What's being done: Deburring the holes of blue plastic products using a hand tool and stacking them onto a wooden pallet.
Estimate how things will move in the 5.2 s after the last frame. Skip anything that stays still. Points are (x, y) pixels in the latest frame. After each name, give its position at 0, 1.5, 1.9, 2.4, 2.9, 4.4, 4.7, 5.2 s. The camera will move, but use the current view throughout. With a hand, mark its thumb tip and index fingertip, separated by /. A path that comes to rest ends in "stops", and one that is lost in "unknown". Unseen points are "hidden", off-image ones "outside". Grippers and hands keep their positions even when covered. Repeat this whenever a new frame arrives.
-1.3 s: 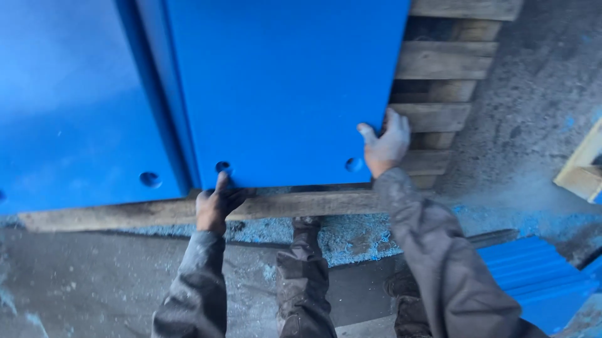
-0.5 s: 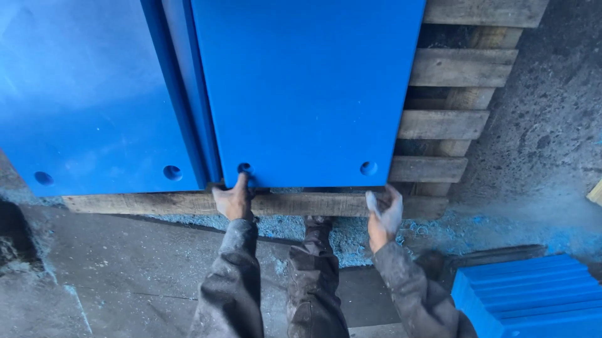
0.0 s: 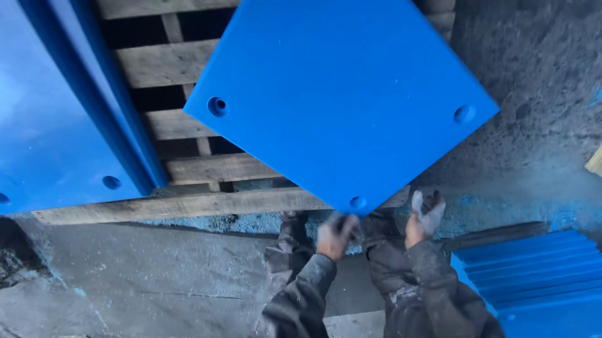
blue square plastic plate: (339, 84) (369, 160) (337, 72) (322, 54) (332, 39) (184, 106) stops
blue square plastic plate: (42, 117) (42, 117) (42, 117) (42, 117) (42, 117) (58, 155) (70, 154) (190, 146)
left hand: (349, 223)/(345, 219) (242, 180)/(237, 180) (189, 104)/(180, 110) (257, 148)/(188, 92) (252, 142)/(197, 89) (11, 194)/(47, 186) (63, 242)/(98, 220) (155, 263)/(195, 248)
right hand: (414, 201)/(433, 198) (476, 173)/(465, 165) (467, 62)/(466, 55) (434, 55)/(465, 16) (435, 60)/(475, 25) (111, 202)/(136, 194) (140, 221)/(170, 207) (278, 225)/(283, 209)

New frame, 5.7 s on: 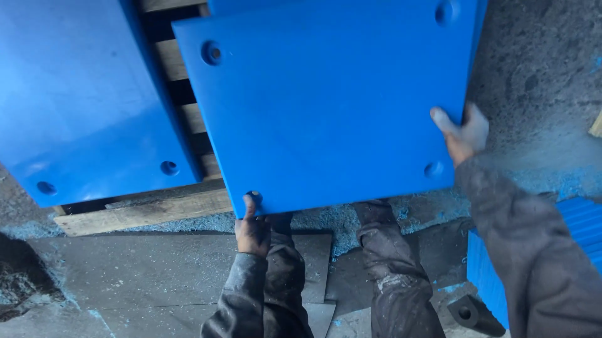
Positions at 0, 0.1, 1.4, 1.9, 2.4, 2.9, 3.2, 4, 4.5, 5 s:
blue square plastic plate: (334, 103) (340, 87) (351, 67) (302, 42) stops
blue square plastic plate: (80, 94) (80, 94) (80, 94) (80, 94) (117, 139) (116, 144) (109, 155) (118, 90) (134, 85) (126, 59)
left hand: (243, 198)/(249, 191) (259, 190)/(256, 185) (259, 103)/(238, 94) (155, 180)/(155, 187) (164, 163)/(158, 187) (159, 208)/(140, 213) (107, 229)/(77, 229) (3, 159)/outside (9, 140)/outside (5, 149)/outside
right hand: (437, 111)/(447, 105) (445, 92)/(457, 85) (475, 53)/(479, 46) (441, 102)/(452, 84) (228, 155)/(232, 136) (136, 72)/(141, 54) (168, 156)/(145, 130) (177, 149)/(178, 132) (189, 139)/(192, 132) (193, 143)/(187, 127)

